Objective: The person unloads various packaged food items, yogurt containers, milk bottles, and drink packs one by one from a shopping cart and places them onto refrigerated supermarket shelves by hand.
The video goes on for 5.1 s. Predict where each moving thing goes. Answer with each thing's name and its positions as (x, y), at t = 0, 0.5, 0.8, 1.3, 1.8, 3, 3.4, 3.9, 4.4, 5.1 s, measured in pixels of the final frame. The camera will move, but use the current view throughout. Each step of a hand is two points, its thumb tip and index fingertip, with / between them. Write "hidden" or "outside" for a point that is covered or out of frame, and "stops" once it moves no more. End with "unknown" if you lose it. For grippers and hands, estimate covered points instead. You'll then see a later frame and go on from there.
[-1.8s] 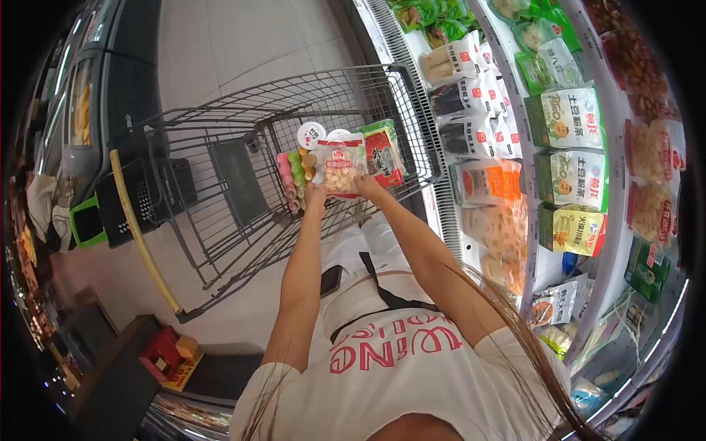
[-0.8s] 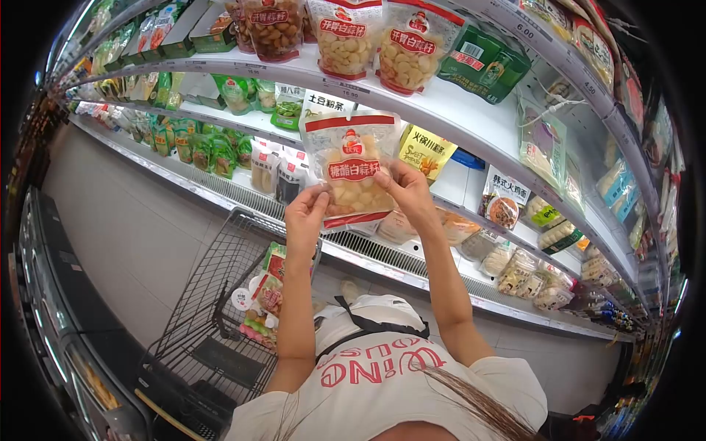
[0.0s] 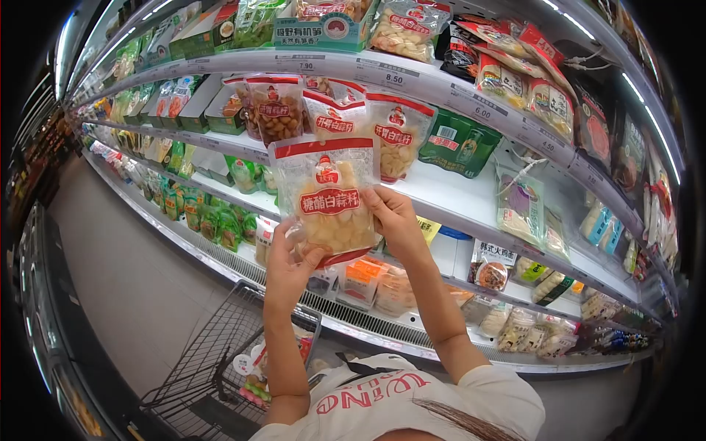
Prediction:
red-trimmed pouch of white garlic: (329, 202) (423, 6) (410, 27) (404, 35) stops
red-trimmed pouch of brown garlic: (278, 355) (278, 355) (278, 355) (278, 355) (278, 355) (278, 355) (202, 324) (216, 327) (187, 300) (186, 184)
wire shopping cart with yellow handle: (232, 364) (232, 364) (232, 364) (232, 364) (233, 373) (171, 349) (150, 331) stops
left hand: (318, 246)/(297, 216) (395, 17)/outside (389, 46)/(379, 33) (368, 121)/(370, 113) (291, 388)/(287, 389) (225, 348)/(227, 356) (213, 333)/(208, 331) (206, 331)/(206, 337) (177, 307)/(180, 308) (177, 215)/(171, 200)
right hand: (367, 189)/(355, 203) (460, 8)/(452, 20) (421, 50)/(434, 58) (433, 73)/(452, 58) (297, 368)/(288, 358) (229, 329)/(233, 325) (208, 317)/(213, 312) (223, 322)/(227, 321) (188, 287)/(191, 292) (195, 169)/(193, 175)

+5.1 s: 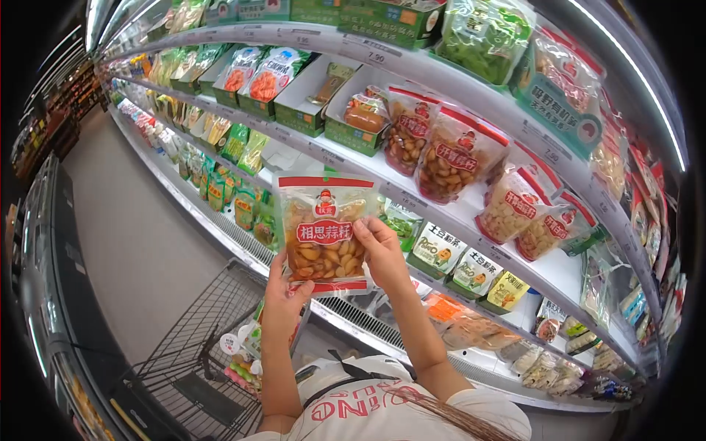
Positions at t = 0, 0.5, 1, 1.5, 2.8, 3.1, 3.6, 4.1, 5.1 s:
red-trimmed pouch of brown garlic: (325, 234) (542, 123) (576, 70) (568, 69) (574, 76) stops
green and white vegetable pouch: hidden hidden hidden hidden hidden (267, 352) (250, 349) (251, 344) (227, 304)
left hand: (313, 282)/(289, 249) (498, 167)/(491, 98) (565, 82)/(542, 41) (571, 65)/(549, 14) (559, 127)/(555, 98) (356, 329)/(355, 323) (258, 363)/(257, 362) (258, 351)/(257, 350) (234, 328)/(239, 317)
right hand: (357, 223)/(348, 228) (589, 158)/(575, 151) (600, 90)/(593, 96) (606, 92)/(601, 79) (615, 141)/(619, 137) (354, 293)/(349, 285) (272, 344)/(269, 343) (267, 337)/(267, 330) (246, 292)/(242, 295)

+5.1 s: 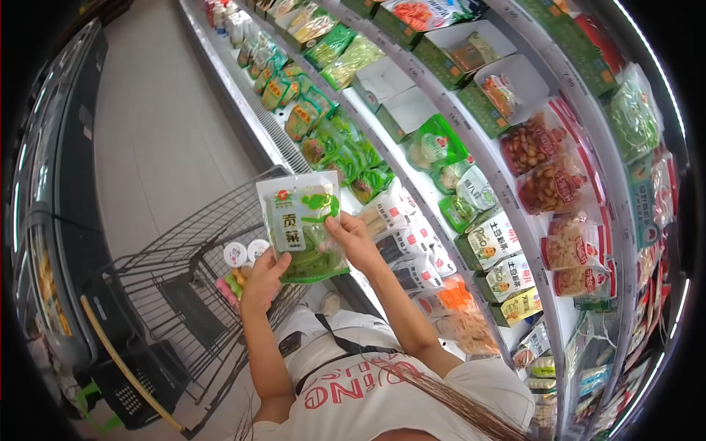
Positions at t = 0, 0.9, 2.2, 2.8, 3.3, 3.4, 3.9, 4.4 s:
green and white vegetable pouch: (306, 227) (632, 161) (641, 124) stops
red packet of preserved vegetables: (292, 246) (292, 246) (292, 246) (292, 246) (292, 246) (292, 246) (292, 246) (253, 192)
wire shopping cart with yellow handle: (204, 292) (204, 292) (204, 292) (228, 293) (224, 277) (220, 271) (175, 200) (228, 109)
left hand: (288, 254)/(292, 241) (585, 176)/(600, 115) (589, 188)/(604, 175) (287, 314)/(285, 312) (276, 297)/(275, 297) (271, 287)/(271, 287) (244, 229)/(240, 233) (246, 199)/(246, 202)
right hand: (329, 219)/(317, 219) (651, 192)/(642, 176) (619, 201)/(625, 201) (306, 298)/(305, 290) (294, 275)/(296, 270) (288, 265)/(290, 260) (258, 204)/(255, 197) (249, 168)/(254, 165)

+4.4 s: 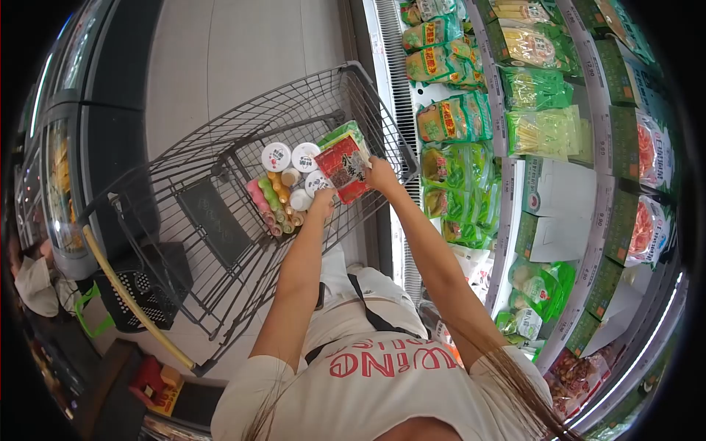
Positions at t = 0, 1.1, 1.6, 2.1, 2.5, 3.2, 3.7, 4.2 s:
red packet of preserved vegetables: (346, 170) (502, 226) (595, 326) hidden hidden hidden hidden hidden
left hand: (337, 189)/(336, 190) (458, 251)/(465, 216) (558, 328)/(578, 297) unknown
right hand: (363, 169)/(368, 165) (520, 257)/(512, 252) (574, 353)/(574, 342) unknown

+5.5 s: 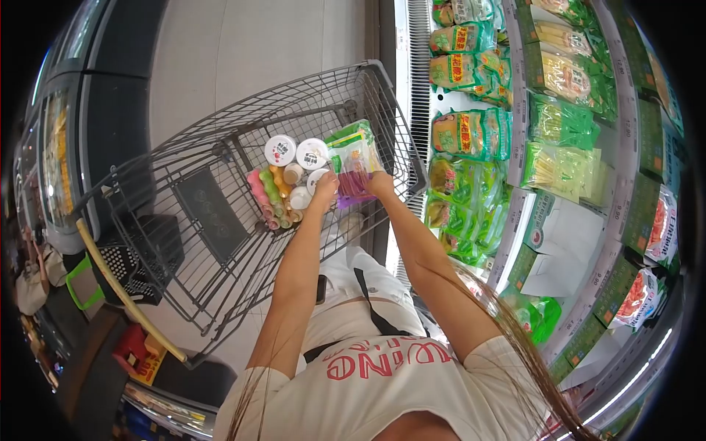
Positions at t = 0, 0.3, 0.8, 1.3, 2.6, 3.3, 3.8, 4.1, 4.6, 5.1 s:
purple and white vegetable pouch: (353, 171) (350, 176) (417, 222) (505, 317) hidden hidden hidden hidden hidden hidden
wire shopping cart with yellow handle: (248, 198) (248, 198) (248, 198) (248, 198) (248, 198) (248, 198) (247, 219) (242, 185) (214, 123) (222, 60)
left hand: (337, 177)/(332, 170) (341, 170)/(346, 173) (399, 232)/(401, 206) (515, 327)/(520, 314) unknown
right hand: (364, 177)/(372, 178) (363, 178)/(356, 180) (457, 237)/(448, 211) (518, 352)/(529, 317) unknown

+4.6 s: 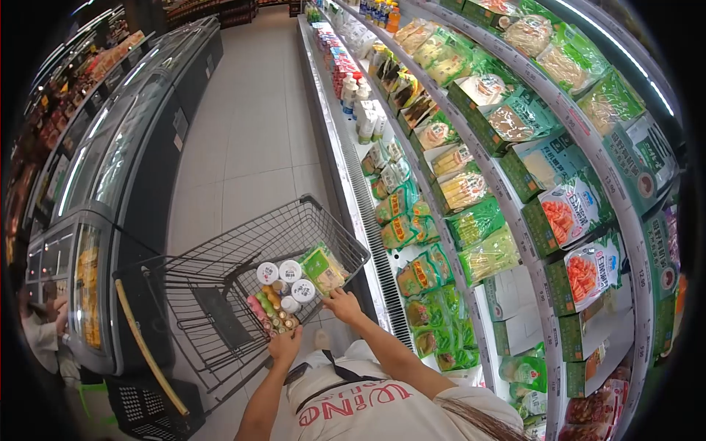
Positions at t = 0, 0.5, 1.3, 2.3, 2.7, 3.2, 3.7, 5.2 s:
green and yellow bamboo shoot packet: (324, 270) (324, 270) (324, 270) (306, 193) (295, 148) (342, 100) (478, 82) (624, 118)
wire shopping cart with yellow handle: (243, 298) (242, 248) (247, 192) (239, 180) stops
left hand: (300, 327)/(294, 334) (292, 267)/(287, 280) (288, 211)/(283, 216) (307, 189)/(307, 191) (289, 144)/(288, 143) (325, 104)/(333, 103) (454, 85)/(457, 70) (570, 86)/(574, 78)
right hand: (324, 308)/(326, 302) (316, 251)/(319, 247) (301, 209)/(305, 206) (315, 188)/(323, 191) (308, 137)/(305, 140) (354, 91)/(354, 93) (479, 73)/(487, 74) (599, 117)/(615, 125)

